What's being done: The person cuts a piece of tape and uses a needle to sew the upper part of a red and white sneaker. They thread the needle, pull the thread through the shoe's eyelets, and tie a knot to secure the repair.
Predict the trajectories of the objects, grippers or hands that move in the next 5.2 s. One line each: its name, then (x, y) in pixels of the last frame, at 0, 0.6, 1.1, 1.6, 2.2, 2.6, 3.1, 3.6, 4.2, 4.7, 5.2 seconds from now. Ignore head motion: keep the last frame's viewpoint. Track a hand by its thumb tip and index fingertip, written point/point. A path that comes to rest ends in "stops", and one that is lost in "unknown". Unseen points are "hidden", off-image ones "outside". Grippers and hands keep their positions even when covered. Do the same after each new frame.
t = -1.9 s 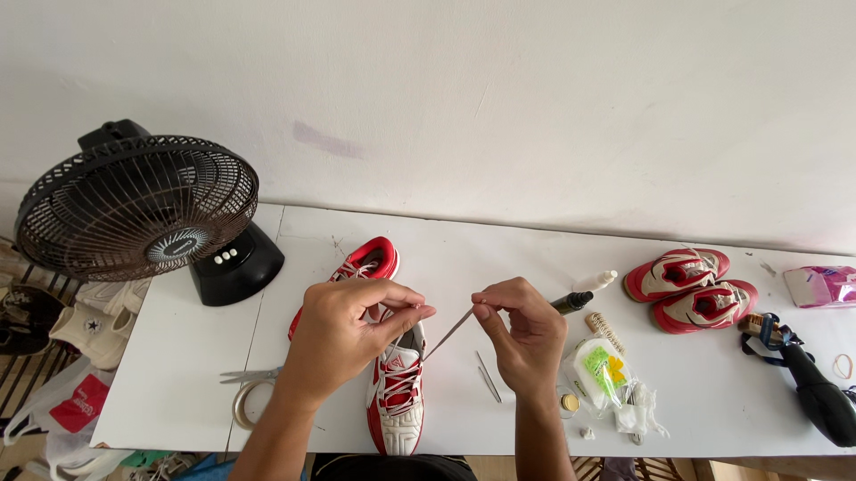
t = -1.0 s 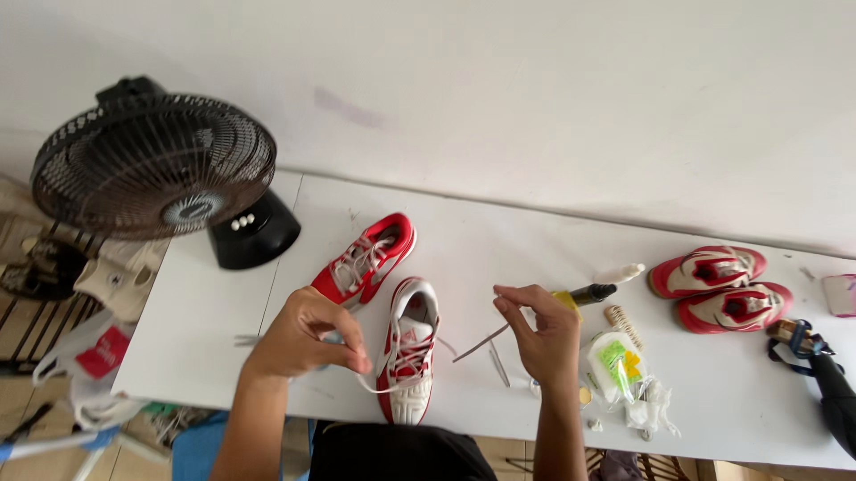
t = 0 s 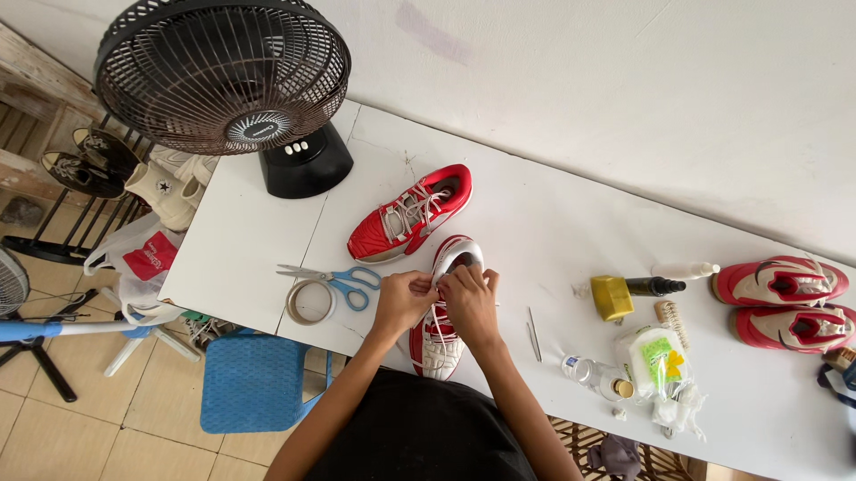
red and white sneaker with white toe: (440, 314) (445, 307) (443, 297) stops
white shoelace: (439, 313) (444, 308) (442, 299) (446, 298) (445, 302) (444, 303) (445, 306) (444, 304) (449, 301) stops
left hand: (438, 292)/(436, 279) (440, 290)/(435, 278) (360, 276)/(365, 275) (393, 326)/(402, 298) (422, 282)/(423, 281) (397, 276)/(396, 282) (398, 289)/(391, 279) (421, 295)/(422, 296) (431, 280)/(442, 269) (423, 297)/(420, 296) (446, 328)/(453, 315)
right hand: (440, 284)/(445, 287) (443, 287)/(441, 283) (479, 309)/(474, 290) (490, 287)/(490, 276) (484, 293)/(484, 280) (470, 263)/(469, 260) (458, 280)/(463, 285) (458, 282)/(454, 274) (463, 298)/(460, 297) (502, 336)/(503, 337) (448, 323)/(445, 317)

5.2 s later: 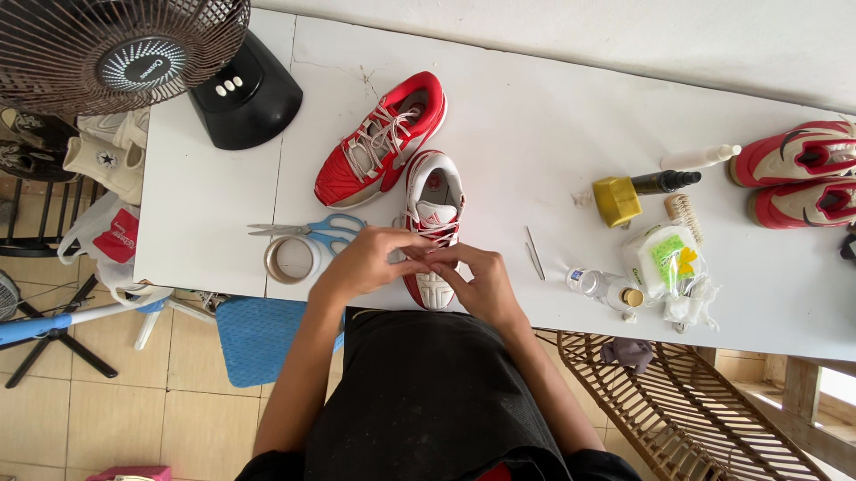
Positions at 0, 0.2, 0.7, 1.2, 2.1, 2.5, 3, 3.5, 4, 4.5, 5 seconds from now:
red and white sneaker with white toe: (433, 228) (433, 228) (433, 228) (435, 226) (436, 227) (435, 226) (436, 226) (435, 226) (435, 226) (434, 227) (470, 238)
white shoelace: (435, 239) (436, 240) (446, 238) (448, 235) (447, 228) (448, 228) (452, 228) (451, 230) (450, 229) (451, 224) (481, 237)
left hand: (429, 272)/(435, 256) (440, 261)/(441, 253) (459, 252)/(462, 246) (466, 222)/(461, 219) (453, 209)/(458, 208) (459, 210)/(457, 212) (463, 207)/(462, 207) (462, 205)/(462, 205) (456, 213)/(455, 205) (455, 202)/(459, 203) (447, 216)/(444, 211)
right hand: (431, 265)/(427, 259) (446, 253)/(445, 247) (458, 247)/(461, 243) (470, 225)/(472, 223) (469, 199)/(478, 195) (477, 207)/(479, 201) (470, 212)/(476, 203) (463, 220)/(470, 205) (457, 220)/(467, 200) (458, 227)/(471, 207) (532, 259)/(532, 258)

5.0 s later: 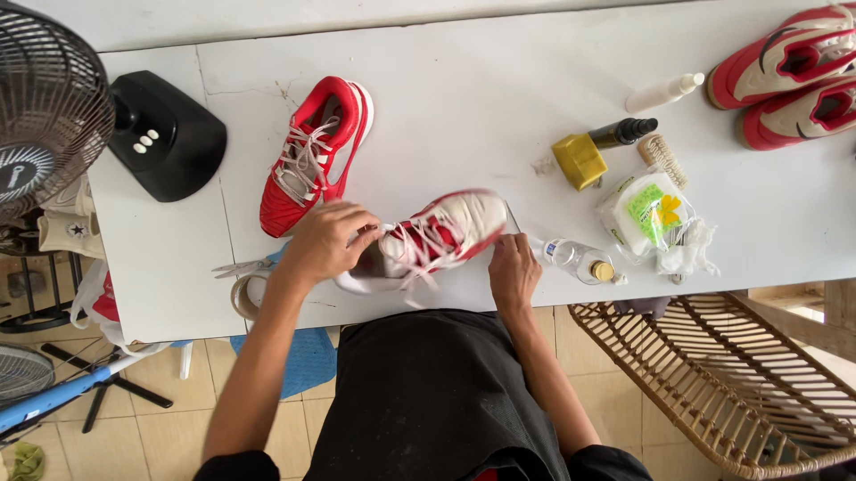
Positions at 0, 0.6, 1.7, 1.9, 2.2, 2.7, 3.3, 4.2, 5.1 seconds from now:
red and white sneaker with white toe: (423, 242) (415, 235) (411, 232) (414, 234) (415, 231) (409, 232) (408, 230) (409, 232) (416, 232)
white shoelace: (423, 246) (411, 232) (408, 227) (410, 229) (412, 226) (406, 226) (403, 226) (406, 226) (414, 228)
left hand: (382, 233)/(378, 228) (384, 262)/(382, 260) (376, 259)/(375, 251) (380, 260)/(374, 251) (378, 259)/(375, 250) (379, 260)/(378, 251) (369, 259)/(366, 247) (375, 262)/(372, 250) (376, 263)/(371, 247)
right hand: (500, 244)/(500, 242) (391, 263)/(392, 260) (381, 258)/(386, 257) (384, 257)/(388, 257) (381, 255)/(386, 255) (388, 259)/(389, 259) (373, 257)/(379, 260) stops

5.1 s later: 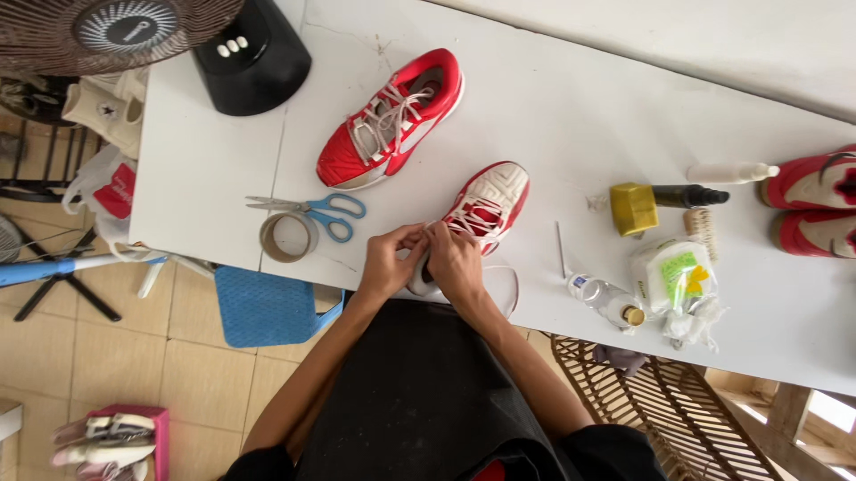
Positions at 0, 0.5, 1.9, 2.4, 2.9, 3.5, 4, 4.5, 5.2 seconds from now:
red and white sneaker with white toe: (475, 223) (472, 228) (471, 232) (458, 280) (447, 278) stops
white shoelace: (475, 219) (474, 222) (479, 216) (454, 281) (452, 280) (446, 270) (447, 272) (455, 309) (469, 342)
left hand: (427, 241)/(427, 224) (435, 252)/(435, 223) (433, 241)/(434, 237) (407, 250)/(433, 249) (432, 261)/(422, 263) (458, 241)/(449, 245) (408, 250)/(406, 260) (389, 275)/(403, 295) (480, 241)/(472, 236)
right hand: (429, 234)/(431, 239) (438, 248)/(442, 248) (430, 258)/(438, 242) (583, 202)/(560, 213) (459, 253)/(453, 246) (482, 248)/(485, 251) (489, 250)/(490, 256) (524, 301)/(514, 301) (545, 232)/(556, 226)

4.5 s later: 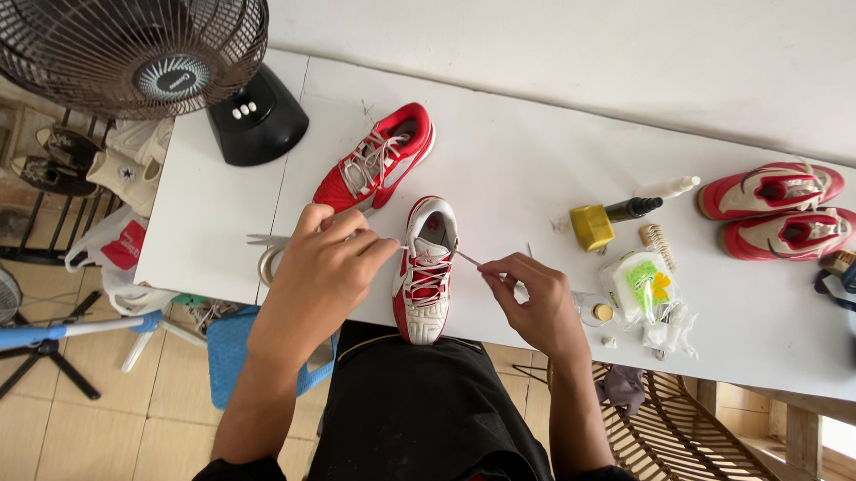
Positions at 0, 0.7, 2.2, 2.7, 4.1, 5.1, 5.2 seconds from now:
white shoelace: (428, 277) (439, 292) (425, 275) (426, 269) (428, 262) (439, 281) (440, 279)
left hand: (371, 245)/(382, 257) (439, 201)/(431, 193) (450, 245)/(414, 241) (410, 242)/(409, 240) (352, 240)/(351, 255) (447, 202)/(445, 198) (450, 201)/(447, 199)
right hand: (489, 275)/(480, 273) (494, 203)/(501, 196) (446, 258)/(449, 256) (436, 242)/(431, 233) (476, 265)/(466, 260) (498, 202)/(501, 197) (501, 204)/(510, 192)

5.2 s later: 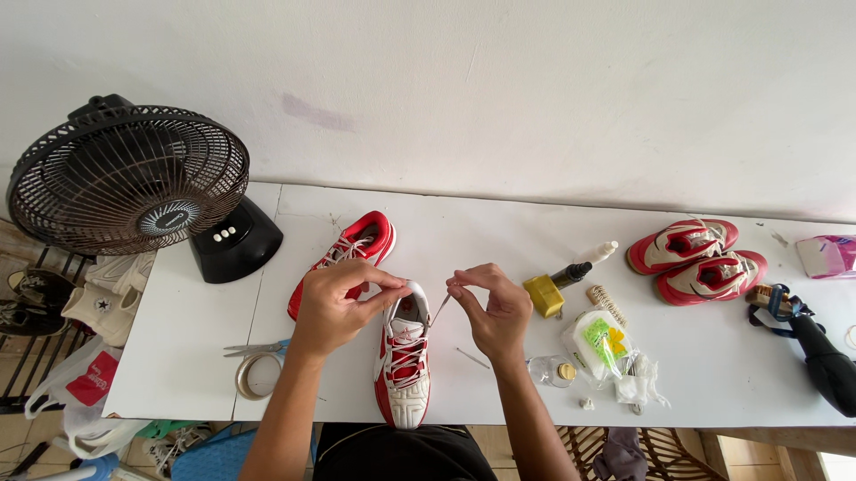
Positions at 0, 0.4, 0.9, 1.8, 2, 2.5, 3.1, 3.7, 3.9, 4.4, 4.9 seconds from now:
left hand: (405, 287)/(402, 286) (421, 298)/(415, 294) (439, 291)/(435, 277) (413, 306)/(412, 306) (413, 313)/(408, 307) (412, 334)/(392, 316) (414, 328)/(392, 309) (396, 328)/(386, 300) (393, 347)/(387, 312) (380, 319)/(375, 278) (337, 355)/(357, 326)
right hand: (449, 285)/(454, 274) (450, 282)/(457, 279) (419, 303)/(423, 298) (415, 298)/(417, 295) (409, 307)/(412, 304) (409, 321)/(411, 318) (417, 334)/(408, 326) (402, 322)/(395, 325) (401, 329)/(396, 340) (420, 324)/(418, 329) (460, 338)/(472, 310)

